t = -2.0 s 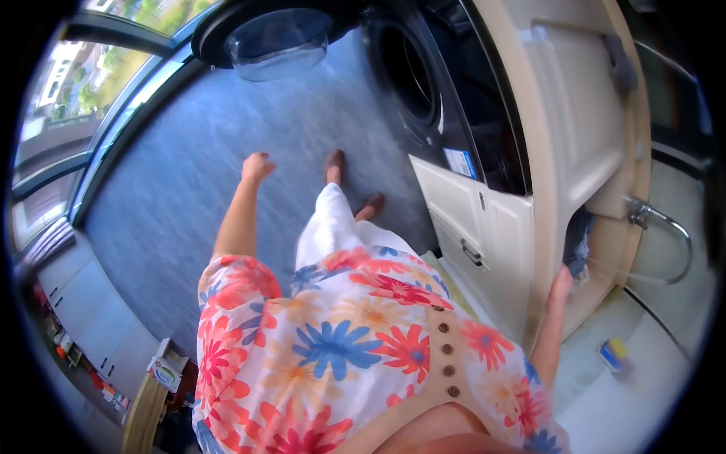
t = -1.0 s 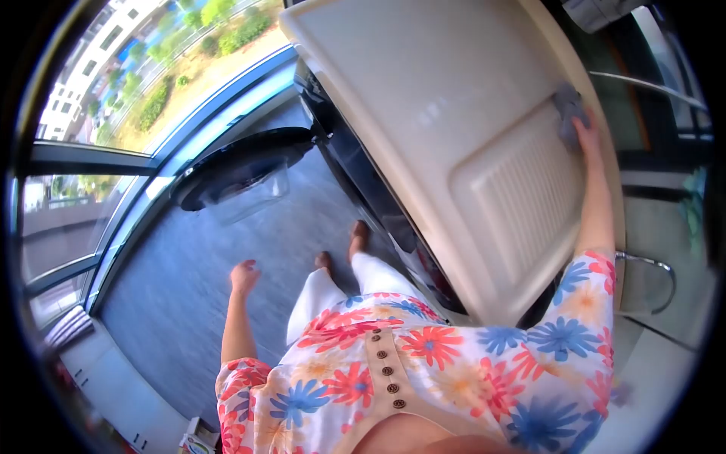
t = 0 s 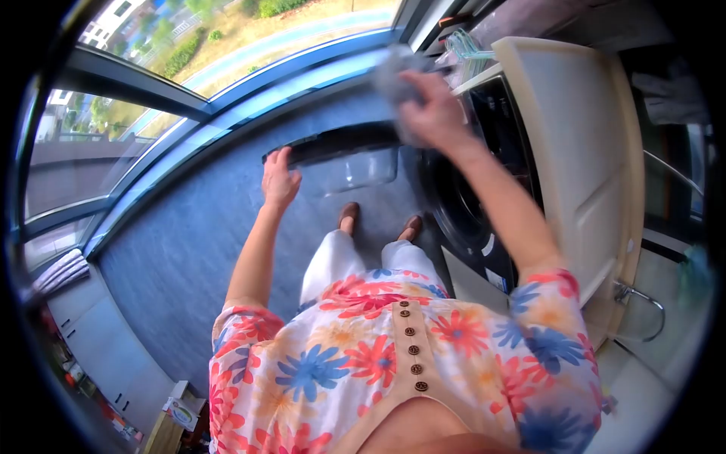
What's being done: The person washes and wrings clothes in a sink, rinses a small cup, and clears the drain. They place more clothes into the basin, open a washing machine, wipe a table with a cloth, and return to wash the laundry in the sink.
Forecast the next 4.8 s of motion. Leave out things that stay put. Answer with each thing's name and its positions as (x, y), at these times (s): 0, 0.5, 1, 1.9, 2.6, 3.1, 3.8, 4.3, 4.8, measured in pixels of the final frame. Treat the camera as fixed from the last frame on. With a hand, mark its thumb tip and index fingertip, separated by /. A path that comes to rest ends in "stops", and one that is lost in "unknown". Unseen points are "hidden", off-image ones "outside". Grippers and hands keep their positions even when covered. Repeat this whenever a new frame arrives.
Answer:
gray cleaning cloth: (399, 86) (447, 172) (601, 168) (593, 176) stops
round black washing machine door: (340, 148) (349, 142) (362, 157) (403, 208) stops
left hand: (296, 174)/(290, 151) (294, 160)/(291, 139) (315, 184)/(305, 179) (254, 160)/(260, 154) (262, 91)/(266, 89) (323, 30)/(326, 30) (329, 17)/(331, 17) (337, 15)/(339, 14) (324, 31)/(327, 31)
right hand: (409, 103)/(406, 76) (455, 161)/(458, 144) (608, 184)/(611, 182) (569, 169)/(588, 186) (574, 187)/(583, 196) stops

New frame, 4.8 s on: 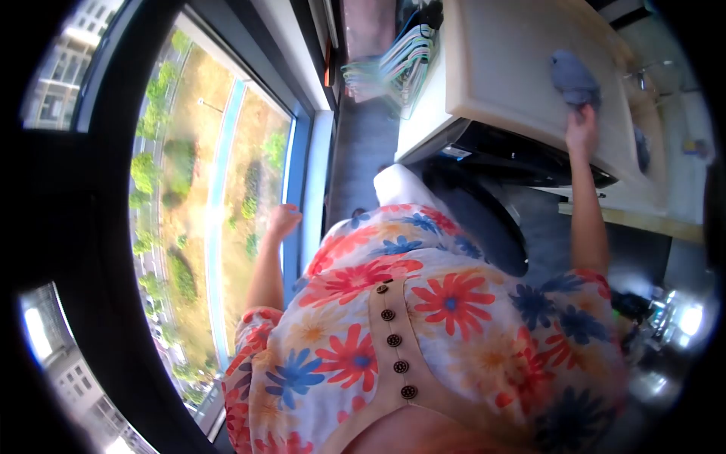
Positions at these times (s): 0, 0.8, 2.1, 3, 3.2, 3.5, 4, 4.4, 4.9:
round black washing machine door: (482, 219) (482, 219) (482, 219) (482, 219) (482, 219) (482, 219) (496, 246) (515, 261) hidden
left hand: (298, 217)/(295, 211) (365, 344)/(364, 342) (399, 392)/(396, 388) (425, 376)/(424, 373) (459, 363)/(457, 358) (498, 356)/(497, 351) (509, 296)/(507, 293) (522, 291)/(519, 287) (570, 286)/(566, 283)
right hand: (574, 113)/(585, 103) (575, 134)/(582, 118) (508, 363)/(507, 356) (505, 402)/(503, 399) (508, 404)/(507, 401) (516, 397)/(515, 394) (521, 395)/(520, 391) (530, 383)/(528, 380) (564, 364)/(563, 362)

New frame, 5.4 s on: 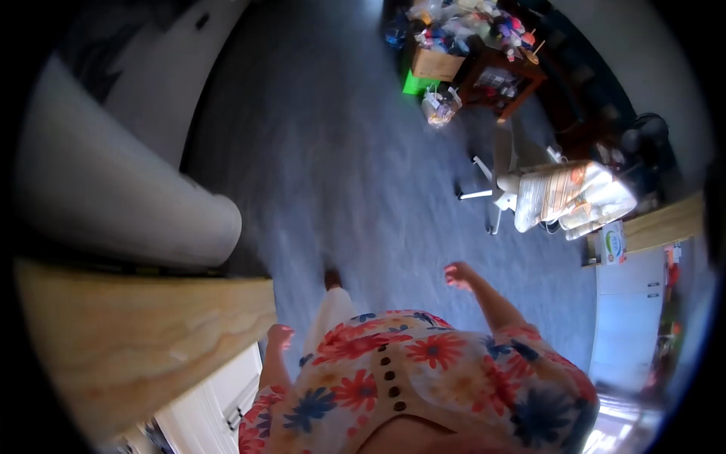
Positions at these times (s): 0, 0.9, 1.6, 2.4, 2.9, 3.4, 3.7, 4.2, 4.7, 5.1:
left hand: (290, 331)/(290, 329) (270, 126)/(270, 128) (308, 14)/(309, 15) outside outside outside outside outside outside outside
right hand: (446, 275)/(443, 271) (397, 68)/(395, 70) (399, 45)/(400, 48) outside outside outside outside outside outside outside

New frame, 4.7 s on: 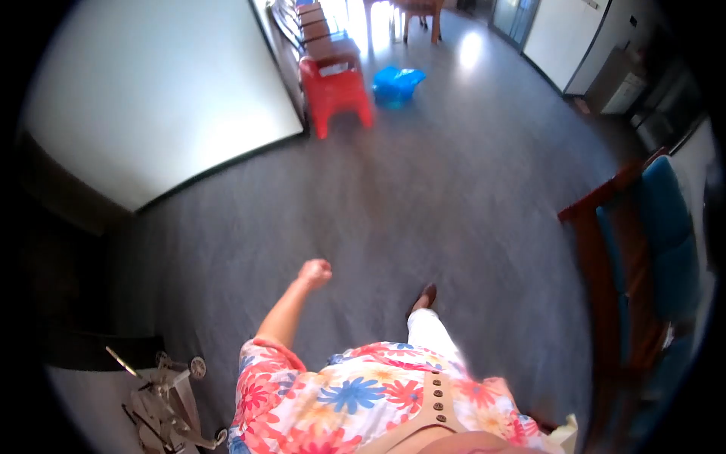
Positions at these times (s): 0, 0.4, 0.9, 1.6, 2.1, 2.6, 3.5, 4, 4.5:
left hand: (328, 279)/(328, 273) (349, 228)/(346, 231) (398, 92)/(396, 94) (409, 69)/(409, 72) (409, 23)/(407, 24) (380, 14)/(377, 17) outside outside outside
right hand: (485, 384)/(484, 379) (525, 214)/(523, 213) (533, 169)/(531, 171) (514, 55)/(513, 57) (501, 47)/(501, 49) (450, 1)/(449, 2) (422, 4)/(422, 6) (394, 2)/(394, 5) outside/(386, 0)

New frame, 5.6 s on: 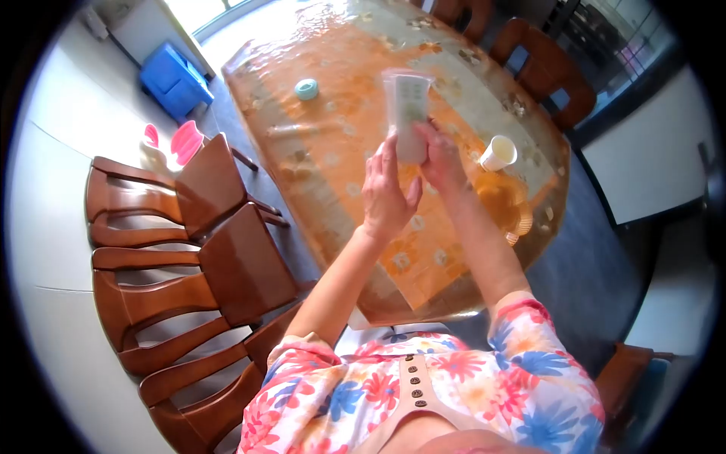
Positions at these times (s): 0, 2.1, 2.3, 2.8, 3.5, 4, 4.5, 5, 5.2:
white remote control in plastic wrap: (408, 116) outside (379, 65) (361, 114) (404, 131) hidden hidden hidden hidden
left hand: (414, 178)/(391, 136) (357, 217)/(352, 199) (356, 218)/(351, 199) (355, 217)/(354, 200) (369, 203)/(370, 187) (588, 281)/(592, 281) (598, 309)/(597, 308) (587, 382)/(586, 381) (587, 388)/(586, 388)
right hand: (419, 122)/(412, 113) outside (381, 60)/(379, 57) (352, 116)/(361, 110) (534, 345)/(531, 337) (557, 381)/(556, 376) (510, 426)/(508, 424) outside/(523, 453) outside

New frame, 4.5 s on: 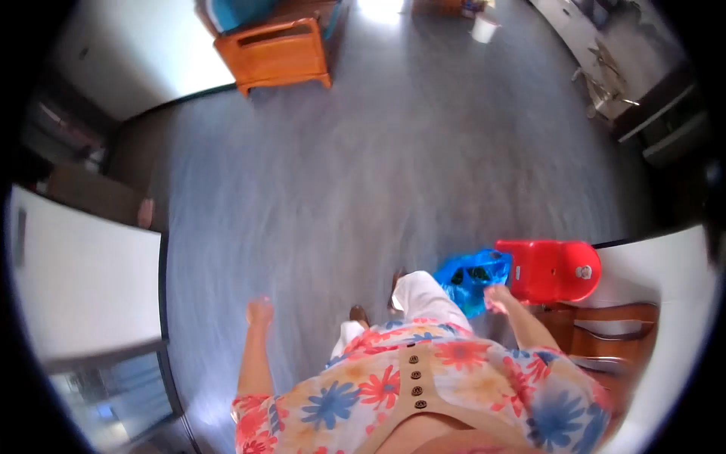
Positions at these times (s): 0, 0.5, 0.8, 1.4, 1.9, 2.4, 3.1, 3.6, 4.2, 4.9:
left hand: (271, 318)/(270, 312) (336, 181)/(334, 177) (333, 142)/(333, 140) (456, 44)/(455, 46) (459, 32)/(458, 33) (510, 15)/(512, 16) outside outside outside outside
right hand: (482, 291)/(481, 294) (495, 188)/(491, 187) (497, 141)/(494, 140) (539, 133)/(537, 134) (548, 62)/(545, 62) (565, 71)/(564, 70) (552, 26)/(552, 26) (544, 17)/(544, 17) outside outside

